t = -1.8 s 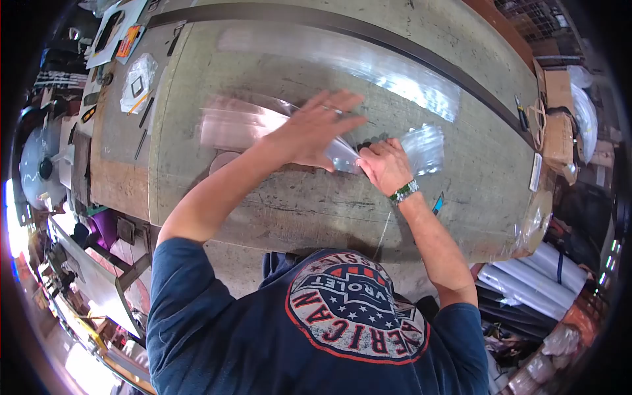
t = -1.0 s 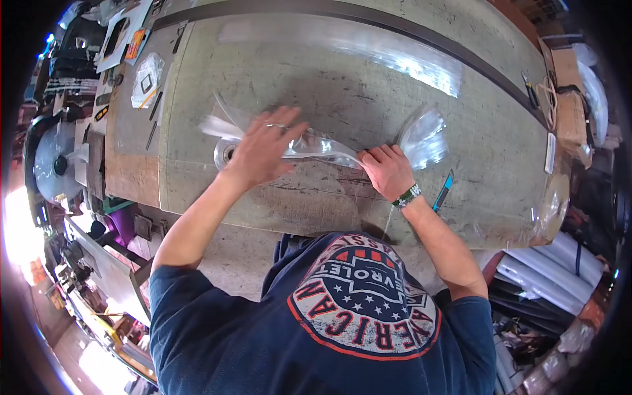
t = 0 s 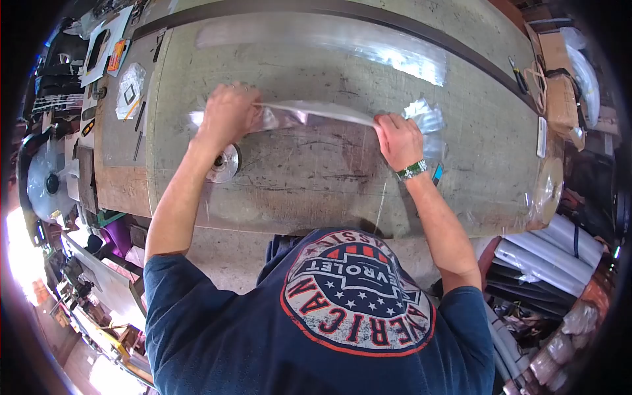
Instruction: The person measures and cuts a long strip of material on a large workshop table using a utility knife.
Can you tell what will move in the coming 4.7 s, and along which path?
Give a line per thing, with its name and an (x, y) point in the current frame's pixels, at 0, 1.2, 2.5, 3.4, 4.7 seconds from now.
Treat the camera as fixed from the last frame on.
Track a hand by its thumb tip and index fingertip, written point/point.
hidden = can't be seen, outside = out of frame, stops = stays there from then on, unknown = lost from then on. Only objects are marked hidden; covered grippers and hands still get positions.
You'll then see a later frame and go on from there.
bundle of clear plastic strips: (316, 113) (325, 107) (422, 47) outside outside
left hand: (253, 109)/(255, 101) (337, 116)/(344, 104) (400, 44)/(412, 25) (451, 1)/outside outside/(225, 5)
right hand: (378, 125)/(380, 121) (380, 125)/(385, 121) (471, 75)/(428, 51) (533, 38)/(527, 13) unknown

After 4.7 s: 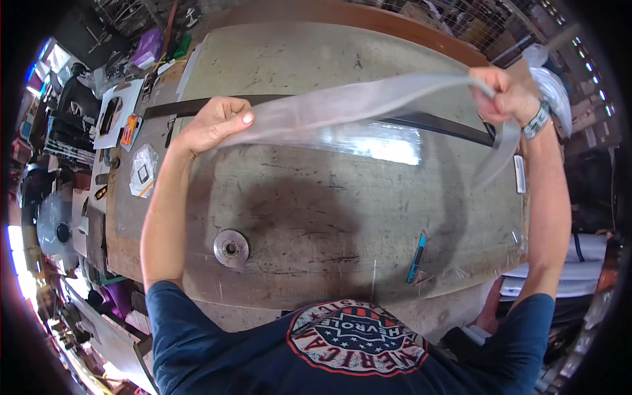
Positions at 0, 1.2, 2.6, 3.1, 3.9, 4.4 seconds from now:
bundle of clear plastic strips: (341, 103) (314, 128) (307, 148) (309, 164) (316, 196) (317, 186)
bundle of clear plastic strips: (321, 137) (321, 137) (310, 153) (313, 169) (318, 197) (318, 187)
left hand: (255, 119)/(237, 127) (255, 130)/(245, 106) (294, 160)/(291, 132) (285, 177)/(283, 163) (279, 195)/(277, 189) (281, 188)/(281, 182)
right hand: (502, 100)/(484, 98) (393, 130)/(402, 114) (334, 170)/(339, 142) (337, 170)/(341, 160) (354, 202)/(357, 194) (380, 192)/(376, 184)

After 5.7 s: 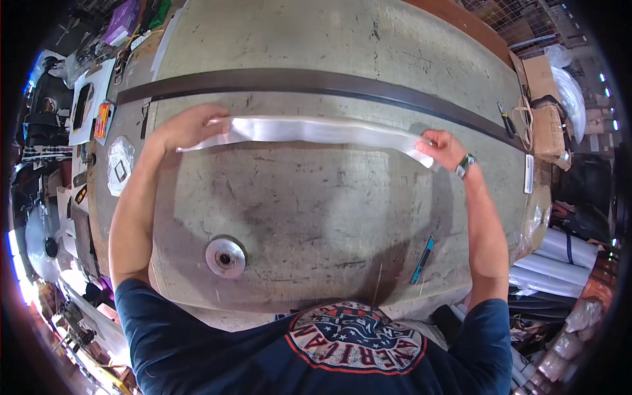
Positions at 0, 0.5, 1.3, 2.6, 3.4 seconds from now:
bundle of clear plastic strips: (316, 129) (332, 113) (280, 111) (300, 143) (300, 143)
bundle of clear plastic strips: (316, 129) (332, 113) (280, 111) (300, 143) (300, 143)
round metal disc weight: (225, 258) (225, 258) (225, 258) (227, 254) (202, 110)
left hand: (227, 127)/(223, 122) (226, 107)/(225, 93) (198, 129)/(194, 96) (245, 272)/(203, 242) (213, 131)/(185, 91)
right hand: (417, 148)/(420, 149) (419, 120)/(428, 122) (435, 149)/(435, 121) (437, 262)/(453, 243) (455, 289)/(470, 278)

